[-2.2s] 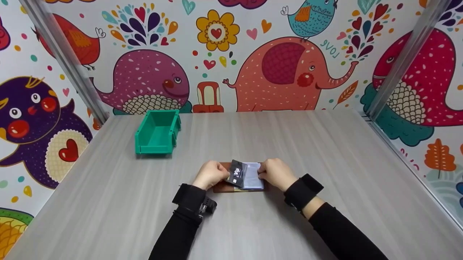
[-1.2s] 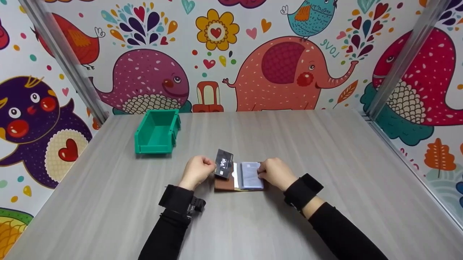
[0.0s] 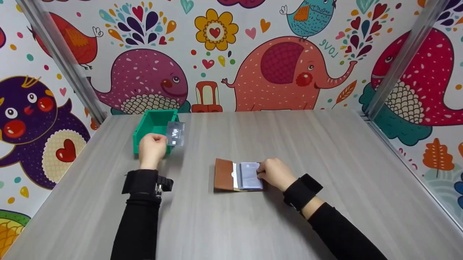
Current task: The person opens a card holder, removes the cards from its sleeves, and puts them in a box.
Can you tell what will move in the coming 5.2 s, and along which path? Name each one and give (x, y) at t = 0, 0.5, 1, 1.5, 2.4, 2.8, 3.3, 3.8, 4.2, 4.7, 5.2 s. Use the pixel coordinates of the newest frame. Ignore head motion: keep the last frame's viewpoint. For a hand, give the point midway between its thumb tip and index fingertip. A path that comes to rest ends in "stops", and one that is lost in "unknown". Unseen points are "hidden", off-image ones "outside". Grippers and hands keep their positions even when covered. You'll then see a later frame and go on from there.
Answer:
black VIP card: (175, 134) (162, 130) (156, 132) (157, 129) (158, 140) stops
left hand: (163, 141) (150, 139) (145, 140) (146, 137) (146, 138) (148, 140) (161, 142) (177, 144) (197, 150) (214, 161) (220, 174)

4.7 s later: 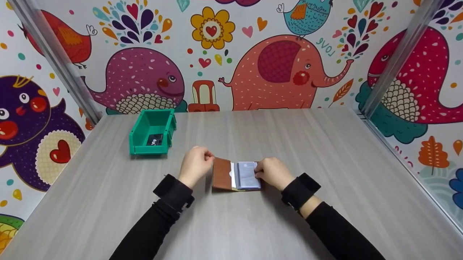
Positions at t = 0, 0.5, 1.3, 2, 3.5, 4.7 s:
left hand: (212, 161) (217, 173) (217, 184) (216, 184) (217, 184) (213, 184)
right hand: (255, 177) (255, 177) (255, 177) (255, 171) (245, 176) (235, 177)

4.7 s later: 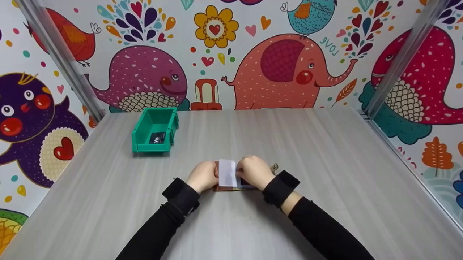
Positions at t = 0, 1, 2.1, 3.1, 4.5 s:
right hand: (237, 176) (235, 179) (236, 179) (257, 169) (258, 173)

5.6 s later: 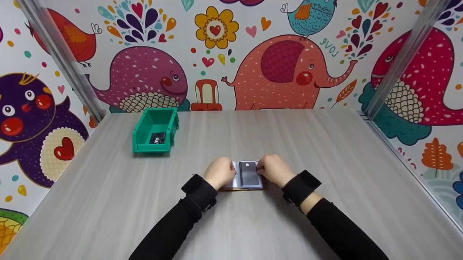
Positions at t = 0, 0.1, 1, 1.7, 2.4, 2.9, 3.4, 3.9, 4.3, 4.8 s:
plain black chip card: (249, 174) (249, 174) (249, 174) (249, 174) (249, 174) (244, 174) (237, 174) (232, 171) (227, 167) (204, 148)
left hand: (231, 176) (233, 177) (237, 180) (239, 178) (237, 179) (234, 178) (226, 177) (220, 174) (214, 168) (191, 153)

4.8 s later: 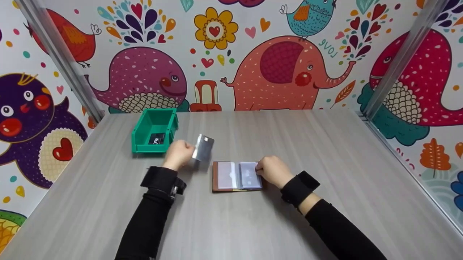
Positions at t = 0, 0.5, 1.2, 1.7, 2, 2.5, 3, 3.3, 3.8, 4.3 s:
plain black chip card: (203, 148) (189, 136) (173, 123) (158, 122) (154, 125) (157, 126) (161, 135) stops
left hand: (190, 154) (177, 143) (162, 130) (146, 129) (143, 132) (147, 131) (146, 134) (145, 134) (148, 135) (161, 135)

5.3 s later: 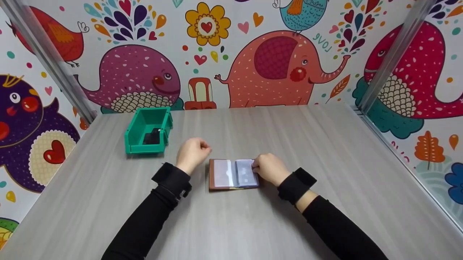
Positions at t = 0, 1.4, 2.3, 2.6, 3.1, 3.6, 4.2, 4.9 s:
left hand: (209, 152) (215, 176) stops
right hand: (253, 173) (253, 172) (253, 169) (252, 166) (252, 165) (251, 167) (249, 170) (243, 173)

